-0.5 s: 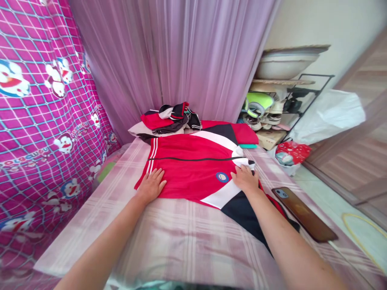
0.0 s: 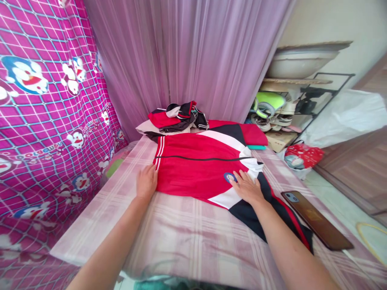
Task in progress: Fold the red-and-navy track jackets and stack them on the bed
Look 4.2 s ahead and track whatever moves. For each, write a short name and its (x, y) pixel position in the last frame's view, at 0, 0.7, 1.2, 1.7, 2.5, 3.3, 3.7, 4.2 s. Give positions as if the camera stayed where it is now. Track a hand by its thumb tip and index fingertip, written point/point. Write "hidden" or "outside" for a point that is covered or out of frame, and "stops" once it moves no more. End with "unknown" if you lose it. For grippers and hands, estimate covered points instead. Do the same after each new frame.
left hand: (157, 171)/(157, 166) (150, 167)/(151, 170) (154, 168)/(151, 172) (154, 168)/(151, 172) (152, 168)/(151, 172) (153, 167)/(148, 171) (170, 194)/(169, 189) (160, 174)/(162, 175)
right hand: (232, 178)/(234, 172) (231, 177)/(233, 172) (253, 169)/(261, 170) (255, 169)/(260, 169) (259, 169)/(260, 170) (229, 212)/(230, 214) (229, 206)/(230, 208) (229, 206)/(229, 205)

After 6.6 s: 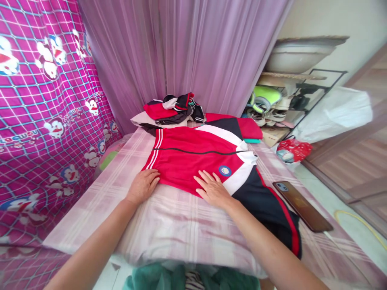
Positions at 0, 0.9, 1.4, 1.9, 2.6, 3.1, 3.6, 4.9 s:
left hand: (158, 178)/(160, 176) (175, 161)/(170, 153) (173, 160)/(170, 154) (167, 155)/(168, 152) (151, 167)/(154, 166) (153, 169)/(155, 167) (152, 169)/(155, 167) (150, 170)/(153, 169)
right hand: (196, 186)/(193, 175) (197, 165)/(199, 157) (223, 164)/(225, 158) (242, 169)/(243, 163) (254, 171)/(252, 172) stops

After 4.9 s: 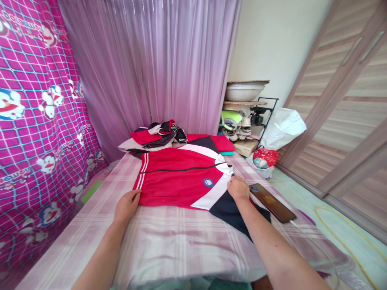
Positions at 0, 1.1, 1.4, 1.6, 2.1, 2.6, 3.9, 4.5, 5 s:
right hand: (232, 181)/(231, 182) (232, 181)/(231, 182) (232, 181)/(232, 182) (232, 181)/(232, 182) (232, 181)/(232, 182) (236, 183)/(234, 181) (228, 193)/(222, 180) (241, 160)/(238, 159) (232, 190)/(238, 186)

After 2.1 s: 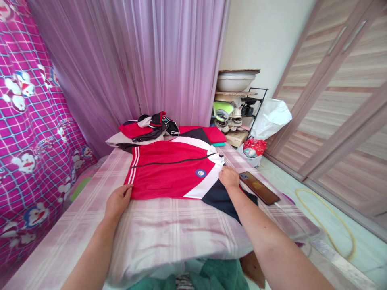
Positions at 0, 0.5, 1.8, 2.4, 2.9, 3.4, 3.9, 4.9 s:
left hand: (130, 189)/(134, 186) (131, 188)/(133, 185) (132, 189)/(135, 186) (132, 188)/(134, 186) (137, 190)/(138, 185) (138, 196)/(135, 191) (135, 191)/(135, 192) (130, 176)/(129, 176)
right hand: (223, 171)/(222, 171) (226, 172)/(225, 170) (219, 182)/(213, 170) (231, 150)/(228, 149) (223, 179)/(228, 175) (226, 188)/(234, 187) (229, 180)/(227, 181) (211, 169)/(216, 173)

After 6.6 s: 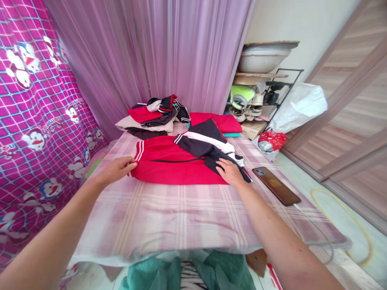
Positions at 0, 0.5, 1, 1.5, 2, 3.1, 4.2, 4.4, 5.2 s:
left hand: (138, 164)/(135, 169) (140, 164)/(136, 166) (164, 180)/(165, 170) (161, 182)/(162, 171) (142, 173)/(140, 167) (175, 175)/(177, 167) (189, 182)/(189, 171) (189, 182)/(188, 170) (166, 181)/(167, 169)
right hand: (217, 167)/(215, 162) (217, 167)/(215, 163) (205, 170)/(204, 161) (221, 165)/(217, 160) (205, 147)/(205, 146) (220, 169)/(216, 164) (202, 175)/(201, 165) (204, 178)/(203, 167) (229, 178)/(225, 169)

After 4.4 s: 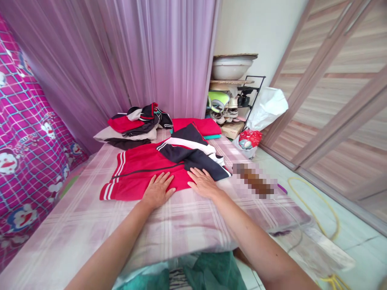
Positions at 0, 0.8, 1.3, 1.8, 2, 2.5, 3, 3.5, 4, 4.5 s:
left hand: (175, 189)/(174, 177) (151, 191)/(152, 179) (150, 173)/(150, 172) (181, 153)/(183, 147) (180, 157)/(179, 155) (167, 160)/(164, 156) (142, 165)/(144, 163) (131, 181)/(136, 182) (143, 179)/(145, 177) (159, 183)/(156, 173)
right hand: (189, 182)/(188, 172) (213, 179)/(209, 171) (212, 179)/(209, 172) (212, 181)/(209, 173) (212, 180)/(209, 173) (215, 176)/(212, 174) (218, 175)/(214, 171) (222, 176)/(216, 175) (216, 170)/(209, 166) (164, 174)/(166, 166)

